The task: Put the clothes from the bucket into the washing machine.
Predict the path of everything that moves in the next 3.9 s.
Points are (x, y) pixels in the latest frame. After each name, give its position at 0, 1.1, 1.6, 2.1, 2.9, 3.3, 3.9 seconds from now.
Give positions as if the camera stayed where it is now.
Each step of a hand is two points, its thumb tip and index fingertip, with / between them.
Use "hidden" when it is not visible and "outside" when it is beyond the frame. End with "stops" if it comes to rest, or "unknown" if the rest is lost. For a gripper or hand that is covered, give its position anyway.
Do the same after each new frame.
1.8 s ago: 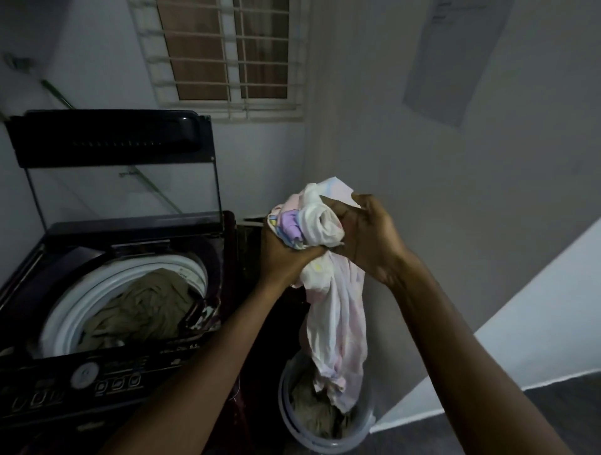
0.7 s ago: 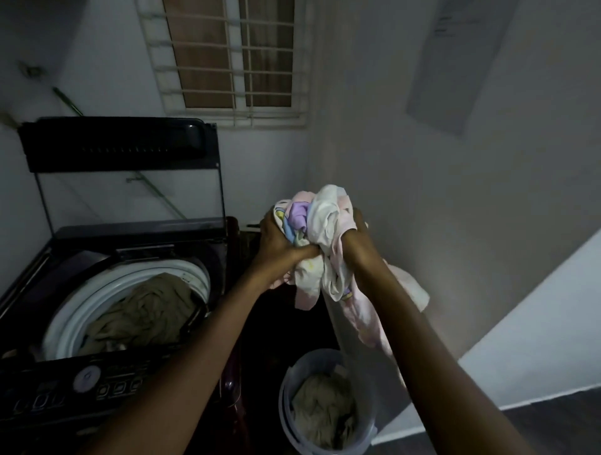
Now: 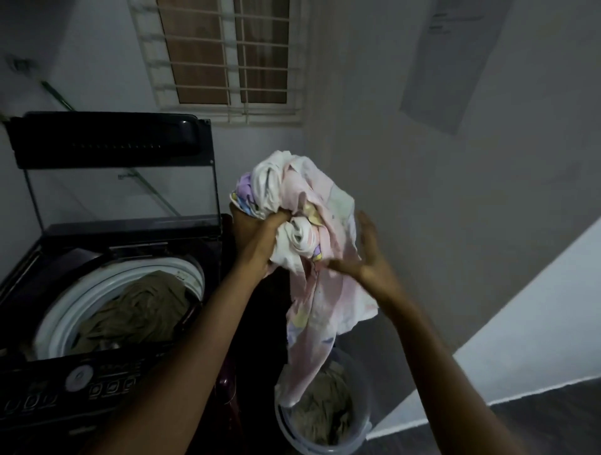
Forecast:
pink and white patterned cloth: (310, 244) (254, 219) (124, 245) (162, 326) (144, 316) stops
left hand: (289, 213)/(278, 196) (228, 224)/(193, 203) (76, 231)/(54, 219) (110, 330)/(105, 337) (196, 283)/(199, 278) (304, 325)/(305, 314) (321, 381)/(320, 374)
right hand: (322, 260)/(353, 213) (246, 215)/(242, 189) (96, 238)/(84, 219) (151, 323)/(147, 315) (230, 286)/(229, 281) (333, 332)/(326, 326) (357, 382)/(349, 376)

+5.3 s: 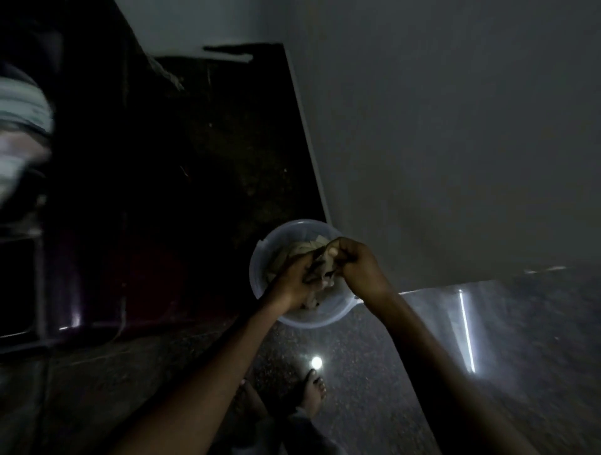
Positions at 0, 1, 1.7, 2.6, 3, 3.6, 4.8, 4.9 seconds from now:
beige cloth: (310, 267) (274, 243) (316, 249) (359, 229) (338, 156) (391, 129) (383, 74) (366, 67)
left hand: (316, 283)/(310, 258) (166, 128)/(185, 138) (344, 21)/(355, 13) (491, 207)/(302, 63) unknown
right hand: (340, 262)/(328, 263) (333, 230)/(319, 231) unknown

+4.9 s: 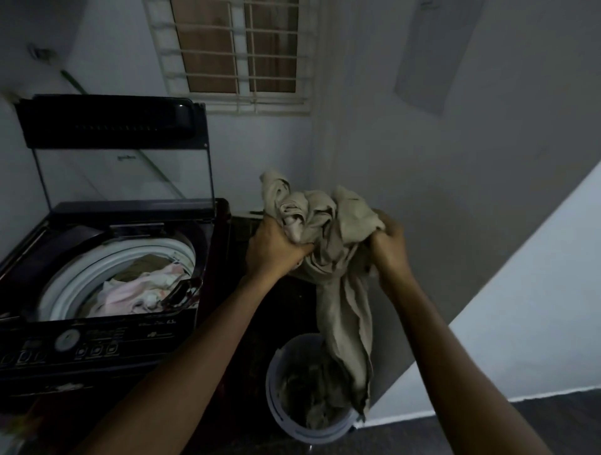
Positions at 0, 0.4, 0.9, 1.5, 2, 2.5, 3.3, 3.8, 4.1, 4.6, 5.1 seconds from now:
beige cloth: (331, 253) (320, 261) (315, 263) (327, 271) (310, 263) (295, 255) (309, 266) (301, 249) (298, 241) (265, 243) (170, 219)
left hand: (315, 242)/(277, 217) (321, 257)/(305, 225) (307, 235)/(307, 220) (324, 250)/(324, 233) unknown
right hand: (366, 225)/(355, 218) (330, 221)/(311, 204) (326, 215)/(319, 192) (335, 230)/(359, 195) unknown

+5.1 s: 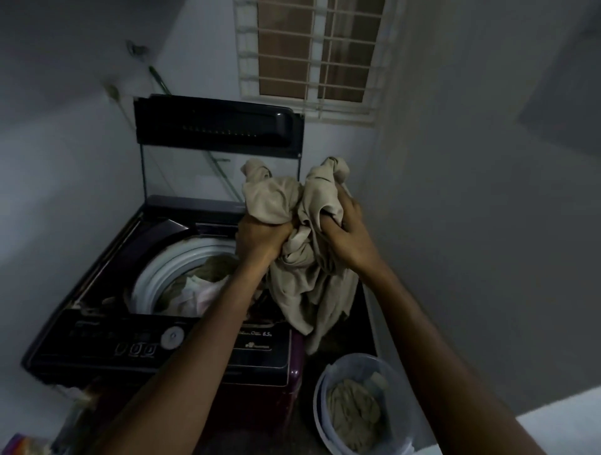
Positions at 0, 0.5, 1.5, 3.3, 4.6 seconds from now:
beige cloth: (302, 239) (204, 224) (205, 277) (220, 276) (218, 277)
left hand: (300, 212)/(274, 214) (181, 198)/(166, 197) (196, 262)/(189, 261) (206, 284)/(208, 282) (372, 361)/(366, 338)
right hand: (319, 209)/(329, 175) (198, 191)/(209, 162) (207, 252)/(228, 235) (217, 280)/(223, 274) (397, 365)/(400, 352)

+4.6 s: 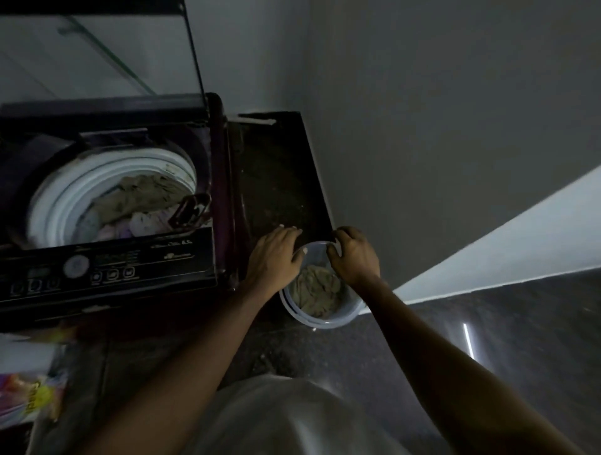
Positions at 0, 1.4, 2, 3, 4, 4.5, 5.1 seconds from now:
beige cloth: (316, 291) hidden (335, 253) (368, 204) (369, 190) (374, 166) (384, 141)

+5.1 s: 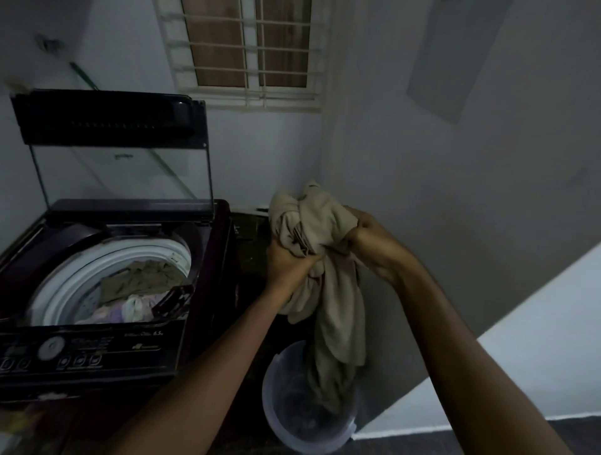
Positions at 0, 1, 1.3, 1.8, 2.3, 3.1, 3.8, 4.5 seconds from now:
beige cloth: (324, 263) (333, 263) (323, 263) (312, 251) (314, 247) (304, 245) (225, 220) (90, 216)
left hand: (326, 249)/(303, 231) (334, 272)/(292, 207) (330, 263)/(290, 216) (296, 213)/(273, 200) (309, 247)/(282, 219) (297, 223)/(265, 207) (232, 212)/(200, 190) (89, 196)/(60, 184)
right hand: (337, 234)/(323, 216) (357, 232)/(350, 221) (340, 226)/(332, 214) (314, 307)/(343, 263) (357, 225)/(346, 221) (321, 238)/(319, 219) (259, 214)/(241, 221) (79, 198)/(107, 180)

